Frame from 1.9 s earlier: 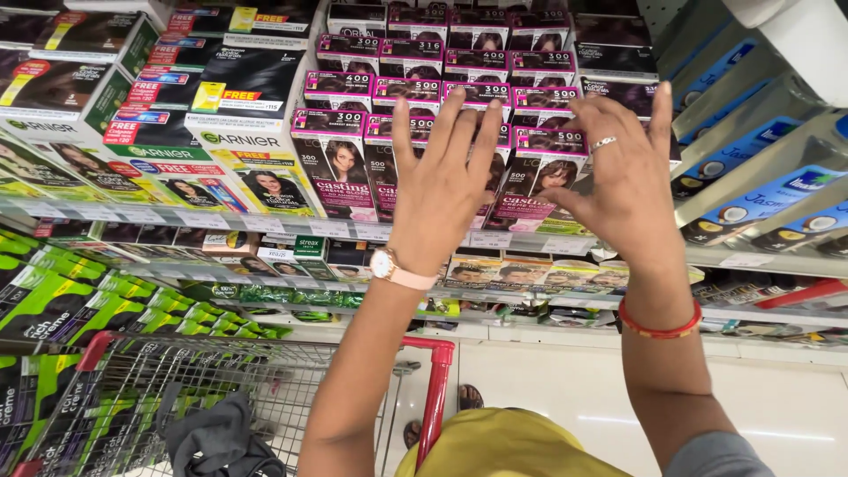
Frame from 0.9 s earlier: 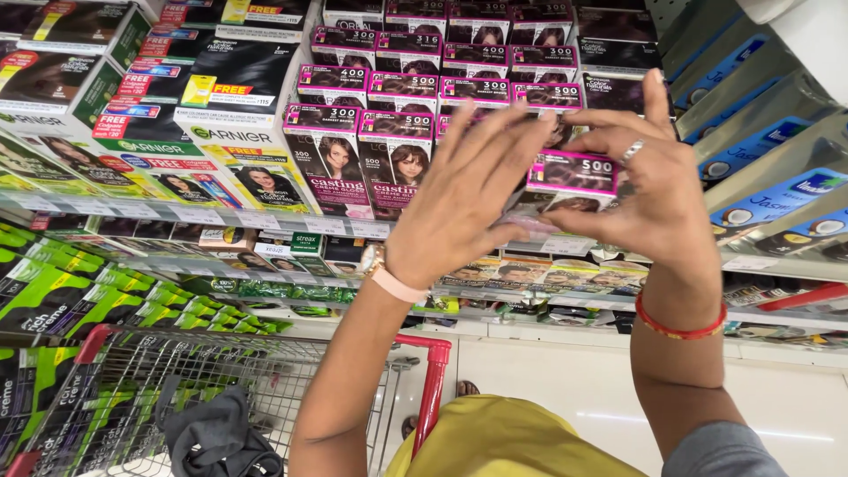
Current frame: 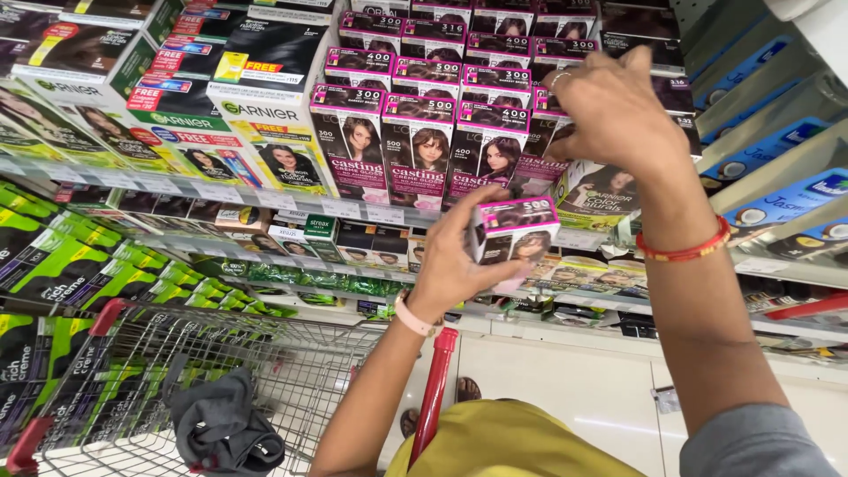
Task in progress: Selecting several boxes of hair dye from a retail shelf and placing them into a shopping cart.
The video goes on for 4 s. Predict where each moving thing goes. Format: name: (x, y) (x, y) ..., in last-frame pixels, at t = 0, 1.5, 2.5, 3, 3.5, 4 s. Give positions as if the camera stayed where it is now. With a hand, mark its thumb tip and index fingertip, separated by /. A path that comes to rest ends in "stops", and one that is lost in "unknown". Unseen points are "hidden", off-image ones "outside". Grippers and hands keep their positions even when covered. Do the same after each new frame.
pink hair dye box, shade 500: (514, 238) (393, 301) (246, 378) (248, 371) (243, 373) (245, 366)
pink hair dye box, shade 500: (545, 139) (511, 313) (293, 419) (297, 400) (294, 401) (296, 383)
left hand: (528, 266)/(499, 184) (414, 327)/(371, 265) (248, 388)/(197, 358) (239, 368)/(221, 352) (239, 368)/(216, 357) (262, 389)/(227, 348)
right hand: (553, 153)/(554, 87) (527, 352)/(554, 268) (301, 411)/(291, 358) (283, 359)/(277, 332) (284, 414)/(286, 329) (296, 393)/(285, 340)

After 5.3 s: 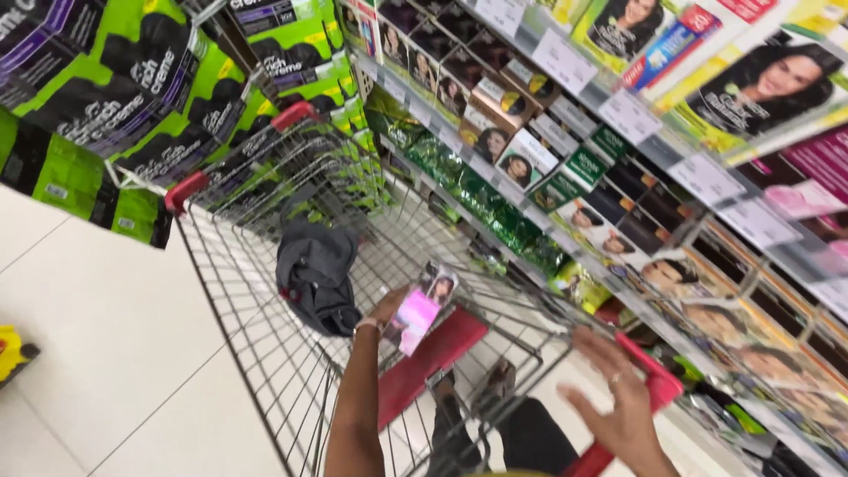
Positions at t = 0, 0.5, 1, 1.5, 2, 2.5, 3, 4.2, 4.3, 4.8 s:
pink hair dye box, shade 500: (421, 307) (433, 303) (435, 291) (474, 311) stops
pink hair dye box, shade 300: outside outside outside outside outside outside outside outside outside (670, 294)
left hand: (412, 287)/(416, 280) (426, 285)/(430, 282) (439, 289)/(432, 277) (464, 267)/(456, 251) outside outside outside outside outside (679, 355)/(649, 280)
right hand: (563, 388)/(577, 346) (538, 418)/(535, 377) (516, 407)/(505, 360) (514, 389)/(519, 345) outside outside outside outside outside (677, 349)/(718, 231)

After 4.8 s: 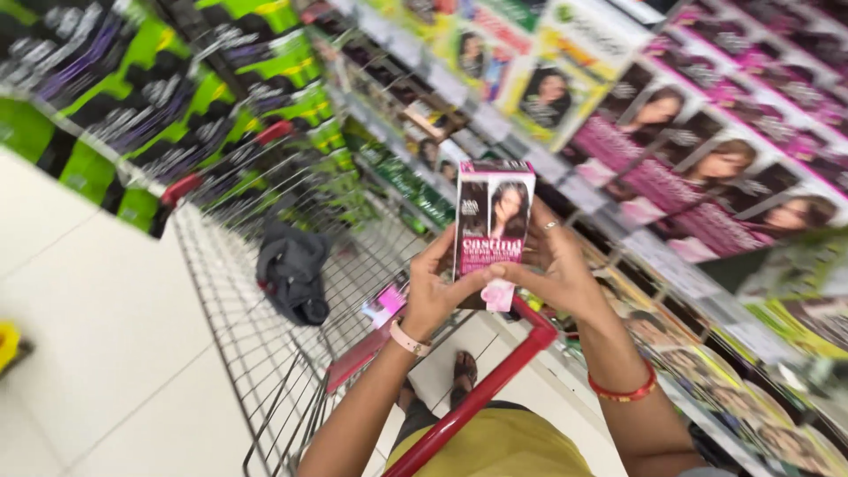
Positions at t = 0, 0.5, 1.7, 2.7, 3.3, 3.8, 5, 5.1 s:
pink hair dye box, shade 300: (493, 235) (392, 229) (363, 314) (390, 298) (370, 337) (365, 343) hidden hidden
dark grey garment: (293, 272) (293, 272) (293, 272) (331, 276) (324, 237) stops
left hand: (492, 272)/(477, 225) (370, 252)/(352, 221) (362, 316)/(350, 317) (343, 297)/(334, 307) (342, 325)/(343, 326) (367, 349)/(358, 355) (651, 159)/(653, 147) (715, 173)/(723, 152)
right hand: (494, 271)/(516, 188) (398, 265)/(392, 208) (422, 284)/(414, 263) (388, 314)/(390, 300) (378, 350)/(374, 333) (386, 349)/(387, 338) (715, 214)/(718, 199) (834, 233)/outside

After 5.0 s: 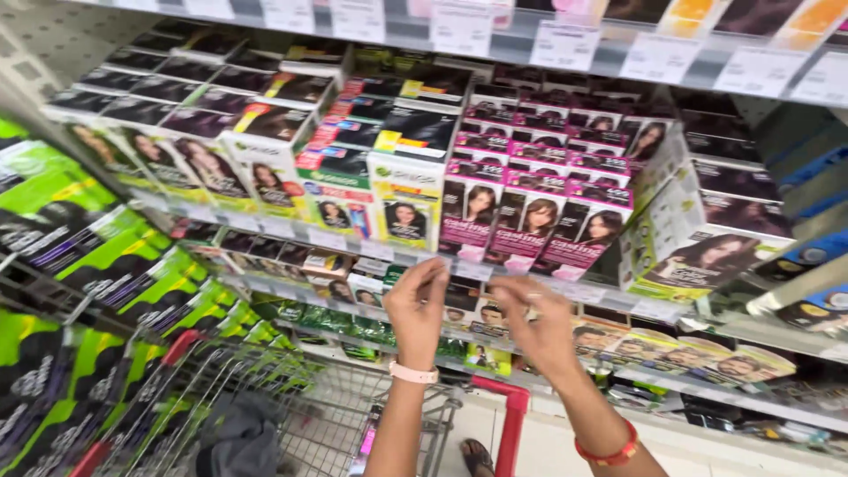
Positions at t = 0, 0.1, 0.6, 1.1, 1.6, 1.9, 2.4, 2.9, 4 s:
pink hair dye box, shade 400: (583, 232) (583, 232) (592, 232) (586, 235) (629, 265) (590, 281) (453, 351) (348, 430) outside
left hand: (441, 273)/(437, 263) (482, 267)/(479, 250) (560, 278)/(545, 249) (564, 284)/(548, 252) (586, 297)/(563, 249) (561, 332)/(536, 276) (452, 407)/(418, 350) outside/(317, 432) outside
right hand: (501, 294)/(497, 282) (571, 276)/(574, 266) (566, 269)/(606, 230) (562, 271)/(592, 244) (588, 301)/(610, 269) (571, 332)/(585, 300) (458, 393)/(458, 345) (363, 464)/(353, 424) outside

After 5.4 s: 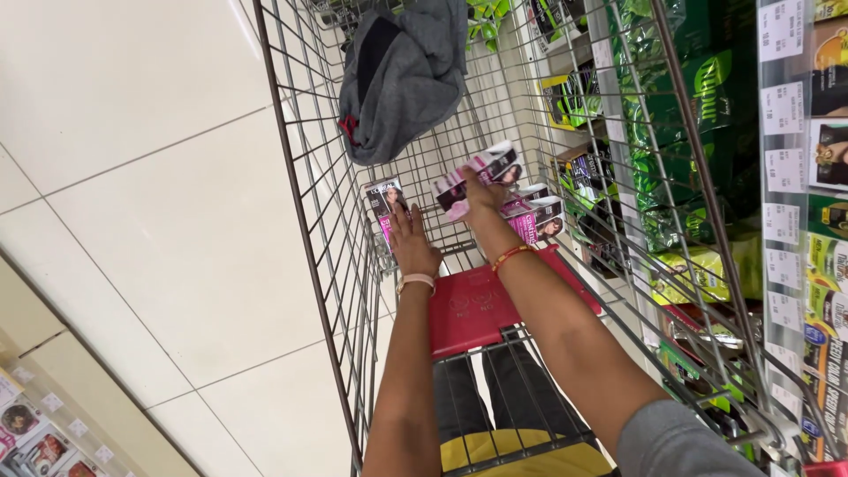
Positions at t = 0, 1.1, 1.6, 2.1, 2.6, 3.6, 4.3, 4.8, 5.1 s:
pink hair dye box, shade 400: (480, 182) (488, 198) (494, 189) (497, 197) (504, 200) (515, 199) stops
left hand: (430, 249)/(412, 205) (478, 207)/(474, 201) (475, 204)/(471, 192) (474, 210)/(465, 199) (456, 221)/(451, 208) outside outside outside outside
right hand: (462, 163)/(479, 164) (493, 177)/(502, 163) (527, 202)/(503, 151) (523, 186)/(506, 167) (544, 187)/(534, 158) outside outside outside outside

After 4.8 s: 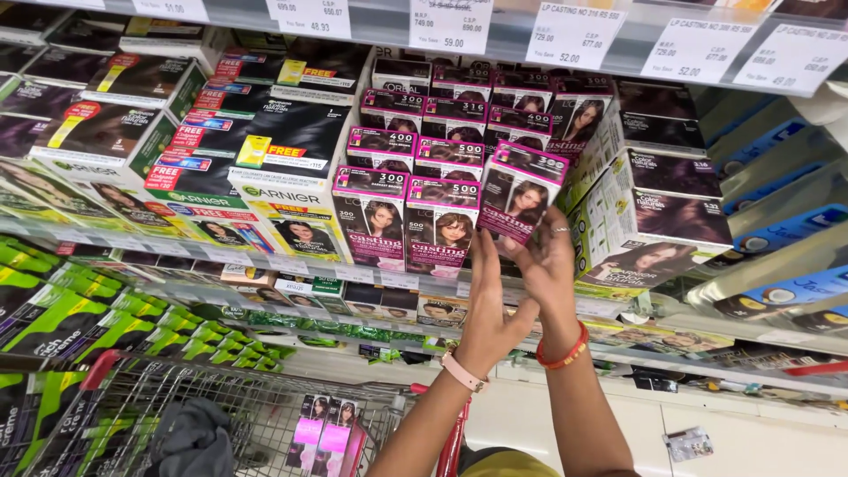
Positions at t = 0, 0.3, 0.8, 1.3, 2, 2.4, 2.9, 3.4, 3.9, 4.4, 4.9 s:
pink hair dye box, shade 300: (518, 196) (539, 216) (444, 347) outside outside outside outside outside outside hidden hidden
left hand: (535, 297)/(481, 234) (543, 323)/(484, 242) (447, 418)/(395, 345) outside outside outside outside outside outside (445, 365)/(442, 339) (578, 284)/(518, 221)
right hand: (508, 241)/(536, 204) (525, 259)/(559, 213) (480, 383)/(472, 341) outside/(308, 453) outside outside outside outside (292, 476)/(294, 462) (478, 336)/(470, 321) (520, 212)/(541, 166)

